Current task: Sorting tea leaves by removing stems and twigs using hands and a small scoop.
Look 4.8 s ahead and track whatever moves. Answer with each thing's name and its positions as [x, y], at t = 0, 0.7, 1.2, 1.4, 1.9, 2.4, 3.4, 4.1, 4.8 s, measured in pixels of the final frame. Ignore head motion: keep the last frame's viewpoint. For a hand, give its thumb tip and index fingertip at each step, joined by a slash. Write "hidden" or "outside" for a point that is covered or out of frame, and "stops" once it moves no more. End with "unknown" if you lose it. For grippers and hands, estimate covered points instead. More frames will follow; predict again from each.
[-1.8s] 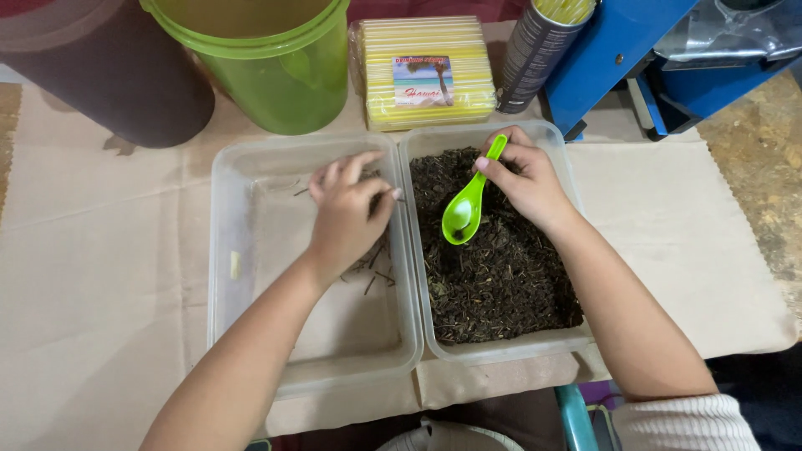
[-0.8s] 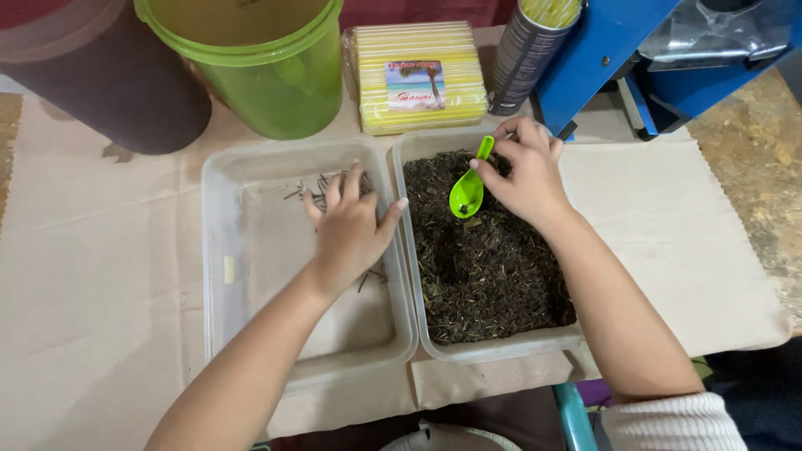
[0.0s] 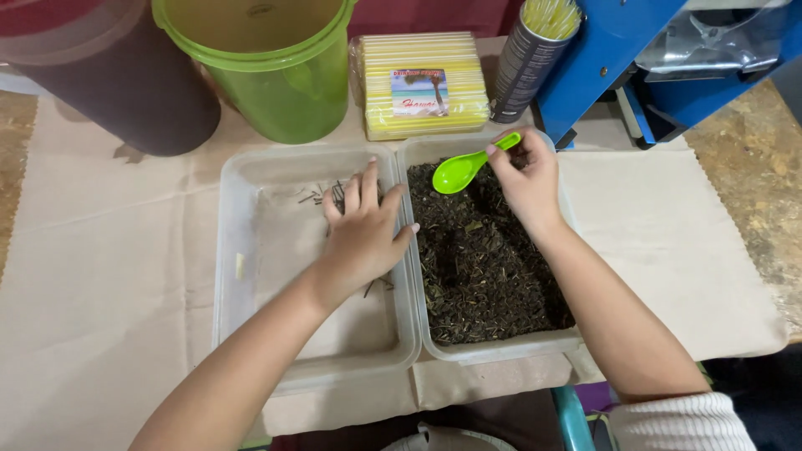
small green plastic scoop: [470, 165] [441, 183] [444, 181] [452, 178] [458, 181] [455, 189] [445, 190] [438, 187] [448, 195]
left hand: [413, 228]/[398, 191] [418, 228]/[407, 193] [418, 228]/[411, 189] [418, 223]/[414, 192] [417, 216]/[423, 200] [424, 224]/[423, 216] [381, 205]/[384, 183] [389, 201]/[389, 186] [396, 205]/[393, 190]
right hand: [493, 147]/[496, 141] [452, 181]/[456, 179] [464, 170]/[464, 166] [473, 162]/[472, 157] [483, 155]/[483, 152] [478, 160]/[478, 158] [457, 186]/[454, 183] [454, 177]/[454, 174] [462, 177]/[462, 176]

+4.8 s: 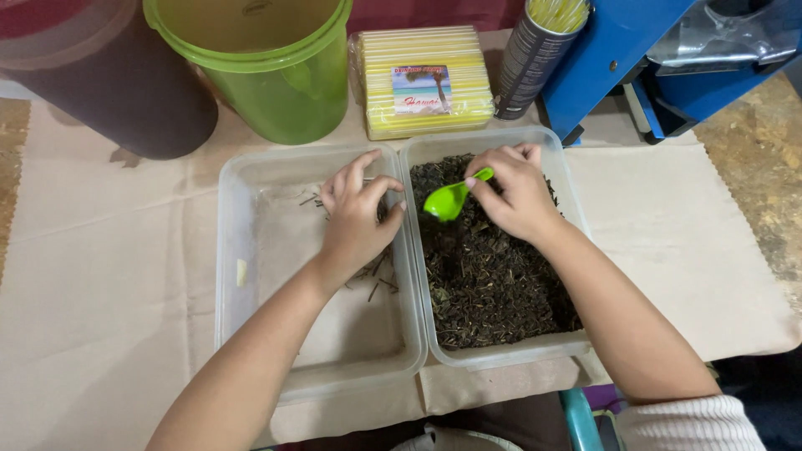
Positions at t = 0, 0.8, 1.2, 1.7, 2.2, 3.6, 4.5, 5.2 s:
small green plastic scoop: [454, 197] [463, 193] [461, 197] [471, 184] [469, 186] [482, 185] [477, 137] [470, 165]
left hand: [401, 207]/[398, 192] [430, 234]/[430, 225] [429, 236]/[429, 232] [413, 217]/[410, 216] [392, 224]/[386, 225] [420, 230]/[417, 200] stops
right hand: [469, 178]/[468, 177] [486, 164]/[483, 161] [482, 167]/[480, 162] [495, 154]/[494, 151] [490, 158]/[489, 154] [485, 169]/[482, 168] [501, 153]/[498, 144] [492, 157]/[495, 156]

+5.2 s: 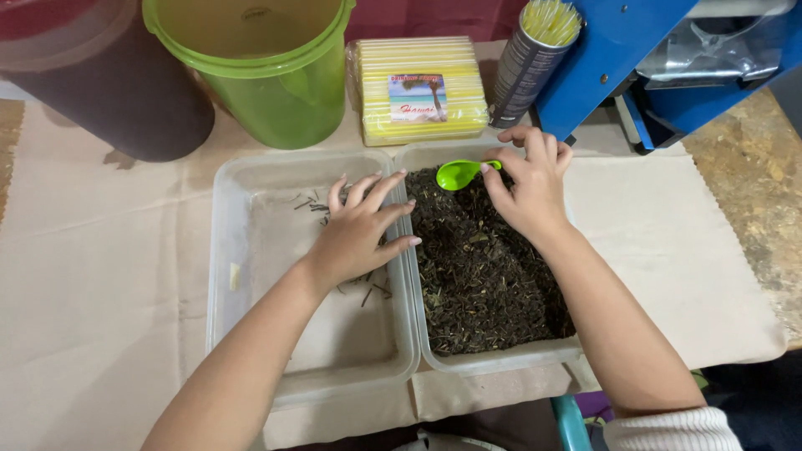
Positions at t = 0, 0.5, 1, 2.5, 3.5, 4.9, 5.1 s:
small green plastic scoop: [464, 173] [472, 180] [464, 198] [487, 186] [461, 207] [479, 159] [466, 194]
left hand: [415, 238]/[410, 209] [417, 235]/[412, 208] [421, 240]/[428, 219] [391, 207]/[380, 205] [429, 247]/[431, 228] [392, 210]/[389, 207] [375, 215]/[385, 199]
right hand: [485, 165]/[488, 164] [496, 160]/[499, 161] [495, 162]/[494, 168] [498, 161]/[508, 163] [481, 168]/[482, 176] [487, 168]/[483, 156] [482, 176]/[483, 170]

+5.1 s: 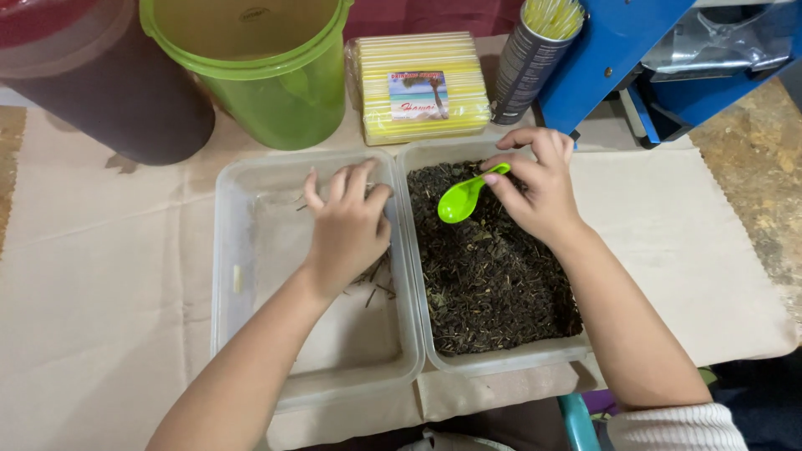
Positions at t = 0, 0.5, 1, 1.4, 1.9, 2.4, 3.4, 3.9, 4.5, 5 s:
small green plastic scoop: [467, 193] [474, 253] [462, 264] [462, 242] [463, 214] [458, 193] [456, 201] [471, 216] [474, 192] [466, 160]
left hand: [376, 215]/[386, 199] [408, 218]/[407, 205] [407, 223]/[407, 207] [410, 221]/[408, 206] [433, 259]/[443, 247] [433, 241]/[426, 237] [415, 223]/[411, 204] stops
right hand: [484, 174]/[484, 168] [462, 215]/[481, 218] [438, 219]/[459, 228] [450, 201]/[465, 207] [478, 164]/[475, 177] [476, 161]/[471, 154] [475, 185]/[477, 177] [486, 182]/[491, 185] [490, 164]/[499, 161] [484, 158]/[488, 154]

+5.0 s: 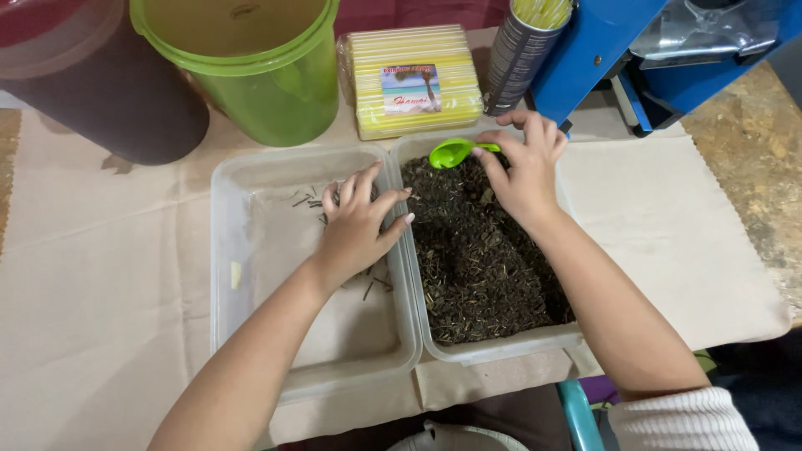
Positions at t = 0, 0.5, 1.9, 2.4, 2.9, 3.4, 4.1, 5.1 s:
small green plastic scoop: [459, 152] [477, 150] [454, 234] [455, 235] [455, 232] [453, 234] [461, 208] [458, 202]
left hand: [407, 216]/[405, 196] [408, 216]/[405, 197] [408, 215]/[406, 194] [408, 215]/[406, 195] [408, 216]/[405, 195] [410, 217]/[408, 194] [429, 251]/[438, 245] [431, 246]/[430, 245]
right hand: [477, 149]/[481, 145] [501, 141]/[507, 138] [449, 203]/[459, 202] [452, 200]/[474, 206] [449, 195]/[471, 201] [450, 195]/[466, 202] [466, 163]/[482, 179] [465, 164]/[478, 170]

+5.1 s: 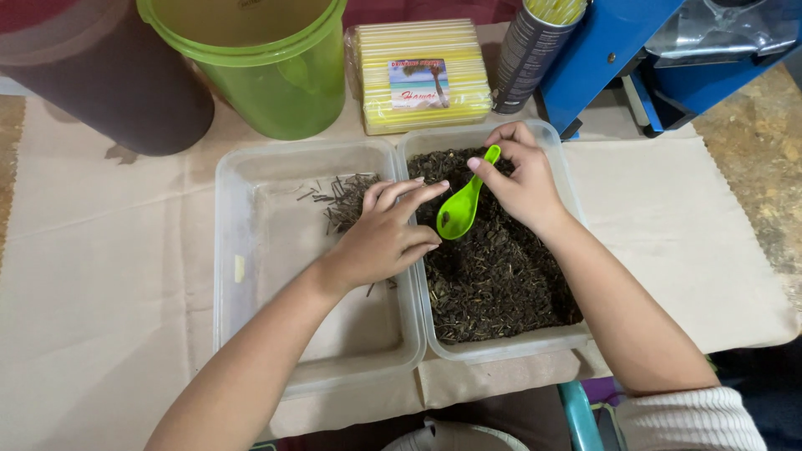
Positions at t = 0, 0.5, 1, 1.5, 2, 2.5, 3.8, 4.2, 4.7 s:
small green plastic scoop: [465, 200] [466, 198] [463, 196] [451, 219] [455, 216] [454, 195] [464, 230] stops
left hand: [437, 244]/[436, 243] [428, 237]/[431, 229] [412, 216]/[414, 202] [412, 217]/[414, 203] [413, 222]/[418, 210] stops
right hand: [473, 162]/[487, 168] [455, 189]/[471, 180] [476, 186]/[483, 182] [458, 206]/[466, 206] [464, 200]/[465, 199] [470, 183]/[473, 182] [460, 204]/[478, 206] [457, 206]/[469, 208] [460, 199]/[472, 203]

